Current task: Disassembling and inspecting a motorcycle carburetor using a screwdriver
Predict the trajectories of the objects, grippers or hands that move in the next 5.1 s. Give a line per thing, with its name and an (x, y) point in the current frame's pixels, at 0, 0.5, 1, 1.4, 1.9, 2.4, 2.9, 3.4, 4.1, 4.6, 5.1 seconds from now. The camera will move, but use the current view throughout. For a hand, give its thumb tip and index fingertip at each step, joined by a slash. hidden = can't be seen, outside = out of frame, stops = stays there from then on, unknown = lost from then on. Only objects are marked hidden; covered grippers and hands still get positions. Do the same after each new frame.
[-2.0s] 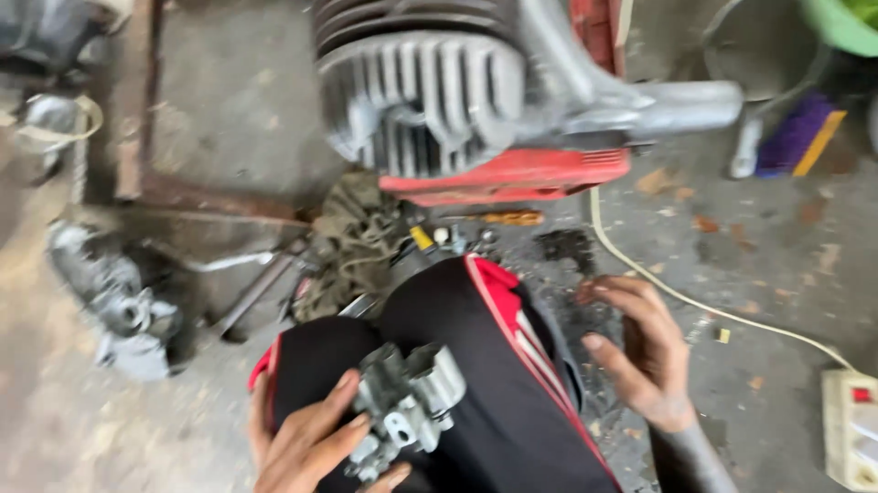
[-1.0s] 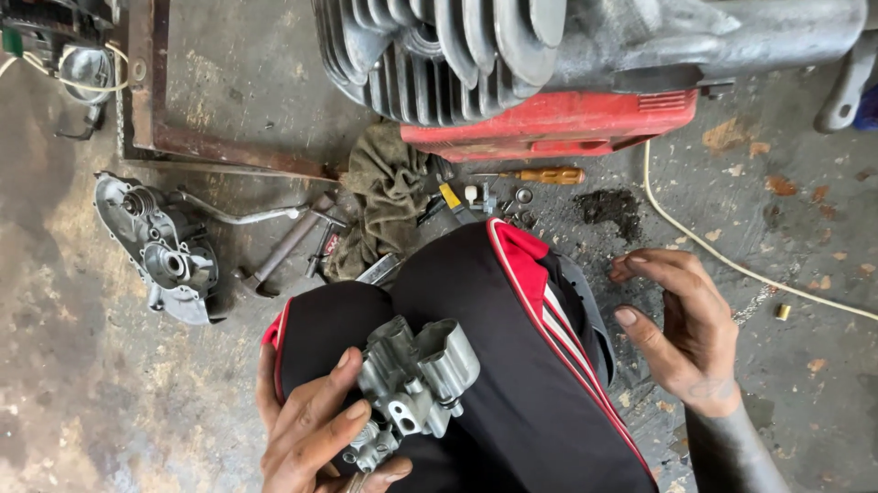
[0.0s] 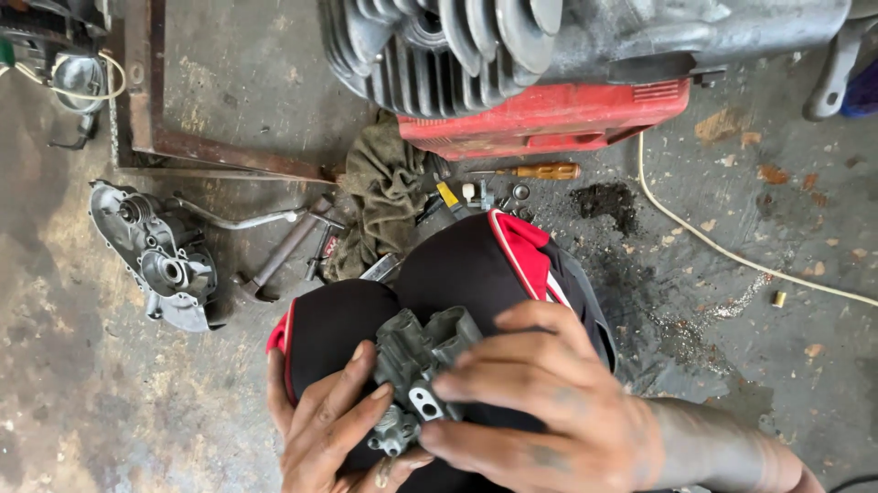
grey metal carburetor body: (418, 377) (420, 362) (406, 365) (402, 368) (393, 367) (394, 366) (392, 362) (391, 365) (394, 368) (415, 370) (408, 367)
left hand: (435, 461)/(391, 390) (439, 435)/(409, 376) (416, 442)/(405, 377) (413, 440)/(389, 378) (401, 445)/(380, 378) (399, 443)/(382, 387) (392, 433)/(372, 377) (394, 434)/(375, 380) (397, 434)/(379, 383) (408, 428)/(384, 383) (396, 424)/(378, 375)
right hand: (453, 439)/(436, 428) (426, 431)/(407, 418) (421, 431)/(407, 413) (425, 427)/(417, 412) (420, 422)/(414, 408) (419, 423)/(409, 407) (419, 415)/(404, 394) (416, 418)/(410, 394) (418, 416)/(406, 394) (473, 404)/(452, 345) (453, 415)/(435, 371)

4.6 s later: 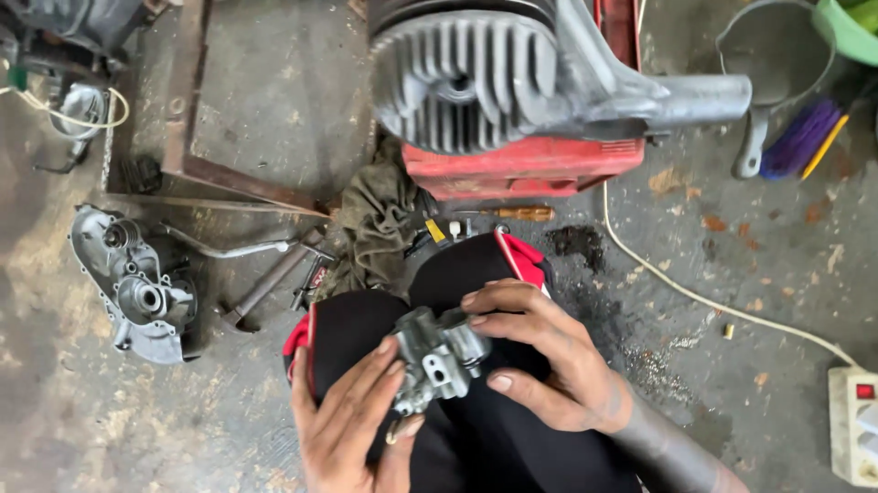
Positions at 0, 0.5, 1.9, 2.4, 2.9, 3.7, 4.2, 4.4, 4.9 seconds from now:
grey metal carburetor body: (436, 356) (432, 350) hidden hidden (420, 400) (397, 428) (394, 401) (400, 397) (416, 393)
right hand: (492, 382)/(474, 328) (479, 387)/(466, 344) (532, 263)/(532, 255) (504, 261)/(503, 251) (531, 251)/(530, 235) (411, 468)/(380, 464) (424, 472)/(377, 453) (444, 463)/(389, 439) (418, 459)/(384, 445)

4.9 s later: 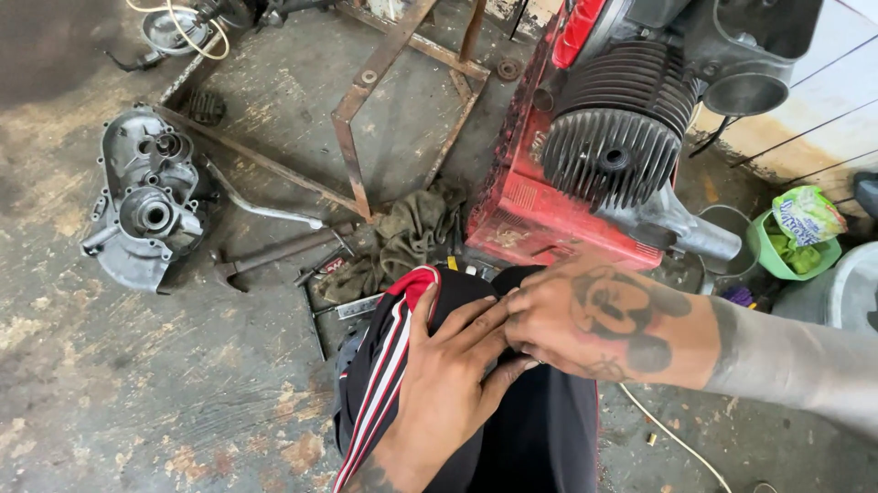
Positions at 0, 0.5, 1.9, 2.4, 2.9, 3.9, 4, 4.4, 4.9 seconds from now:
left hand: (529, 365)/(517, 332) (522, 373)/(527, 316) (528, 364)/(541, 312) (531, 366)/(541, 315) (531, 370)/(535, 320) (532, 373)/(532, 319) (532, 372)/(532, 317) (532, 372)/(530, 320) (529, 375)/(531, 328)
right hand: (535, 347)/(515, 329) (534, 358)/(526, 335) (534, 349)/(541, 332) (540, 357)/(539, 333) (539, 352)/(535, 335) stops

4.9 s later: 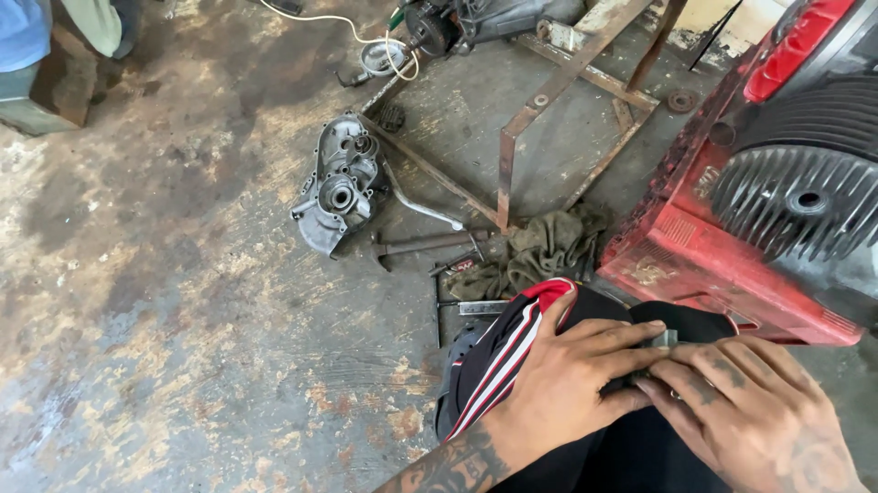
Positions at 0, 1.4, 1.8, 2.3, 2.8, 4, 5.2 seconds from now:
grey metal carburetor body: (664, 342) (670, 339) (671, 339) (671, 335) (671, 337) (672, 335) (683, 370)
right hand: (666, 390)/(663, 363) (656, 376)/(659, 353) (659, 379)/(667, 360) (651, 372)/(654, 351) (653, 377)/(655, 355) (654, 380)/(654, 350) (801, 465)/(859, 430)

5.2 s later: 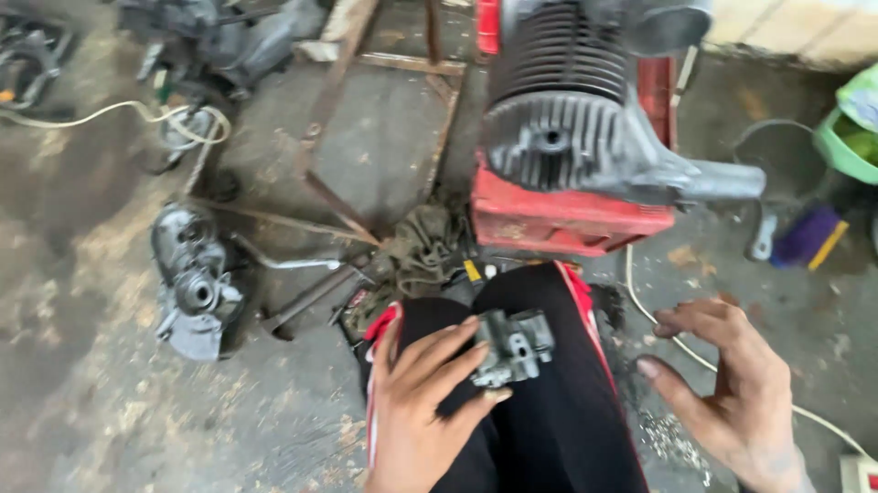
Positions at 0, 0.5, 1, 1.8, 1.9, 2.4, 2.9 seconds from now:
grey metal carburetor body: (510, 346) (414, 414) (367, 447) (520, 356) stops
orange-handled screwdriver: (528, 262) (528, 262) (528, 262) outside outside (557, 340) (555, 322)
right hand: (643, 373)/(665, 323) (652, 311)/(660, 292) (566, 285)/(561, 277) outside outside (617, 382)/(543, 291) (604, 345)/(516, 277)

